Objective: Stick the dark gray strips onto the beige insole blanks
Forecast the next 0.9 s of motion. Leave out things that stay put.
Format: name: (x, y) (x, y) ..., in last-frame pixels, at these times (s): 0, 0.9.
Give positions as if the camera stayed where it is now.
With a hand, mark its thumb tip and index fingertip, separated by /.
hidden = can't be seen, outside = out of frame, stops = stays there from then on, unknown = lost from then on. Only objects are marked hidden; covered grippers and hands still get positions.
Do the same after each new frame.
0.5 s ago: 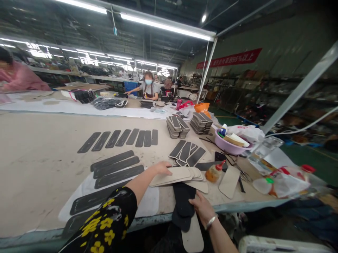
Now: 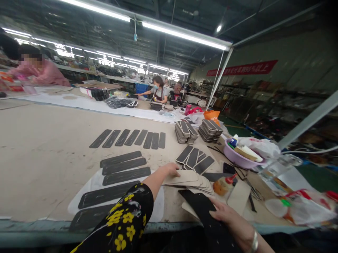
stack of beige insole blanks: (187, 181) (179, 177)
black-backed beige insole blank: (206, 214) (193, 195)
left hand: (181, 177)/(180, 173) (175, 211)/(177, 186)
right hand: (213, 214)/(203, 199) (193, 201)/(190, 192)

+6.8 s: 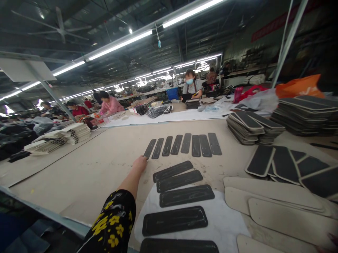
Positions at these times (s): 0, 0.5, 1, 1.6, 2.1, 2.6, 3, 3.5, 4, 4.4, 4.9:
dark gray strip: (149, 149) (151, 147) (149, 139) outside outside outside outside outside outside outside outside
left hand: (147, 160)/(147, 161) (149, 157)/(147, 158) (148, 147)/(148, 147) outside/(234, 249) outside outside (248, 238)/(246, 245) (252, 242)/(244, 247) (250, 241)/(247, 244) (249, 241)/(243, 233) (245, 246)/(238, 236)

